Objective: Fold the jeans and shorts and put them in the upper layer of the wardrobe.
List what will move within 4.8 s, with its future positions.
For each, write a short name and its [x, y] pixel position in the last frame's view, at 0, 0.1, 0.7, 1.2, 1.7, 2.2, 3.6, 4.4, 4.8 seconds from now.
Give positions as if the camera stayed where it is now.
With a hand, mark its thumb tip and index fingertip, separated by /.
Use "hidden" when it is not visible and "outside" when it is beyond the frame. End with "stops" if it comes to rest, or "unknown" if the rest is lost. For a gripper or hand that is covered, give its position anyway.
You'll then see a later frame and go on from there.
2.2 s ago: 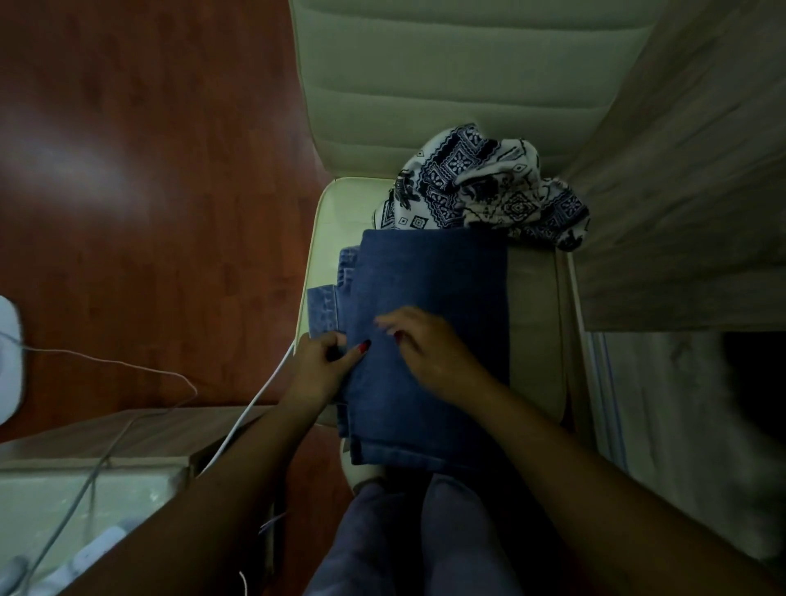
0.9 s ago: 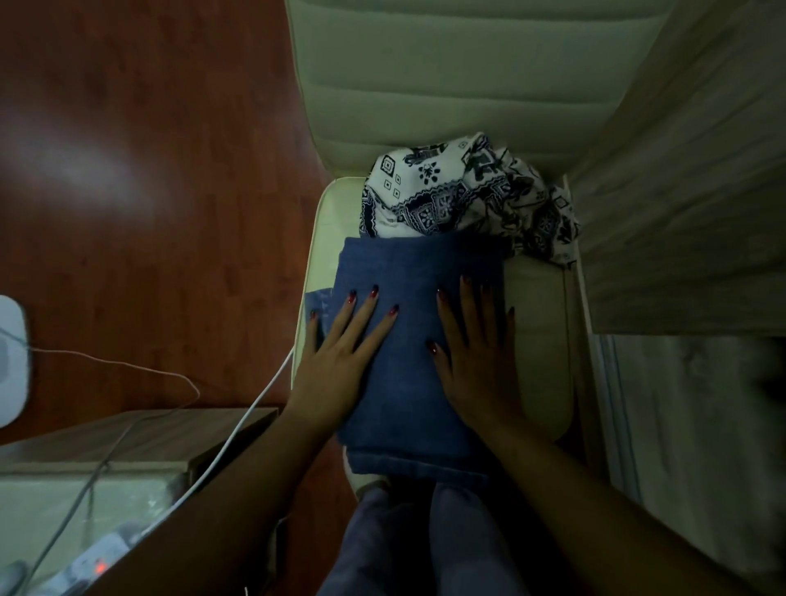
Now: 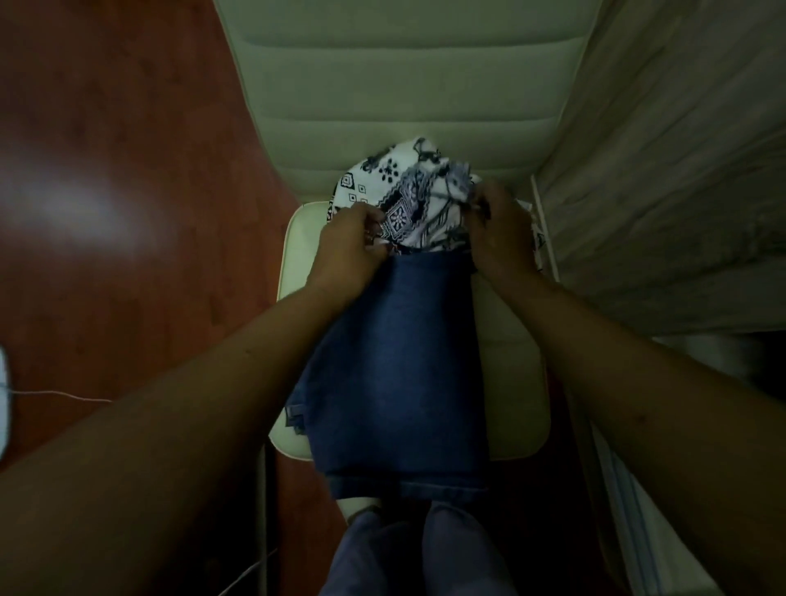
black and white patterned shorts: [415, 203] [420, 186] hidden hidden hidden hidden hidden hidden hidden
right hand: [472, 199]/[469, 197] [477, 156]/[470, 157] unknown

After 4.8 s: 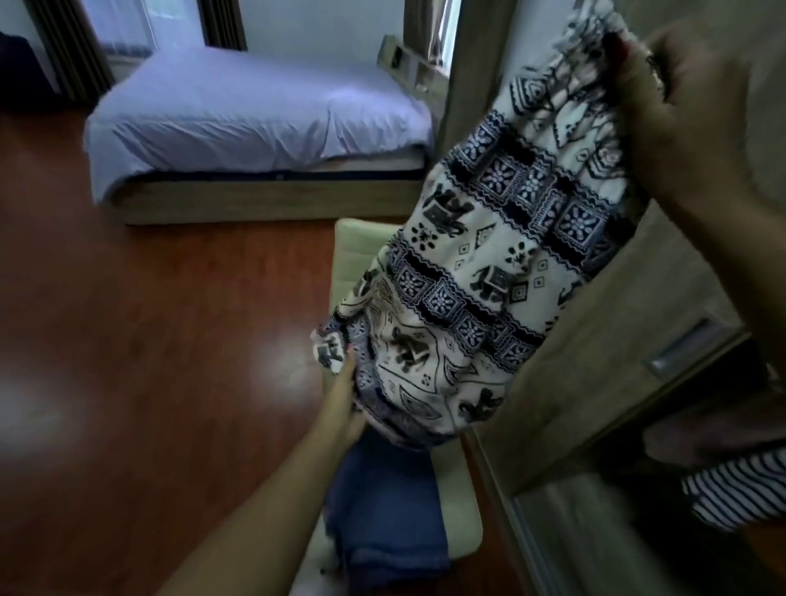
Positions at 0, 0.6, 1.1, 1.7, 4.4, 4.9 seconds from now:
black and white patterned shorts: hidden [454, 363] [408, 380] [393, 378] hidden hidden

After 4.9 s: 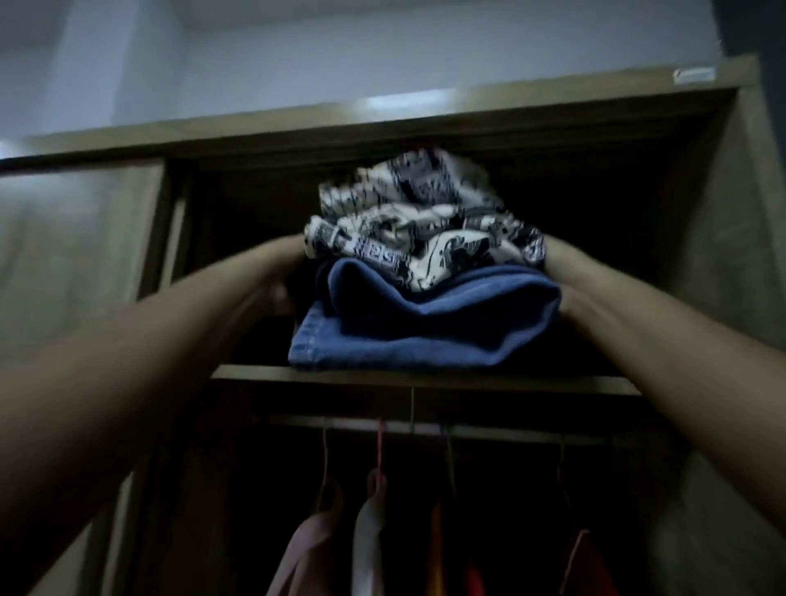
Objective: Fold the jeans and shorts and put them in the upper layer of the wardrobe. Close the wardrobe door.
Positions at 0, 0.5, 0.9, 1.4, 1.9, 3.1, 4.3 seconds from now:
blue jeans: hidden [443, 347] [436, 354] [424, 353] [377, 360] hidden hidden
black and white patterned shorts: hidden [444, 303] [433, 313] [426, 315] [378, 338] hidden hidden
wooden sliding wardrobe door: [61, 283] [61, 283] [61, 283] [61, 283] outside outside outside

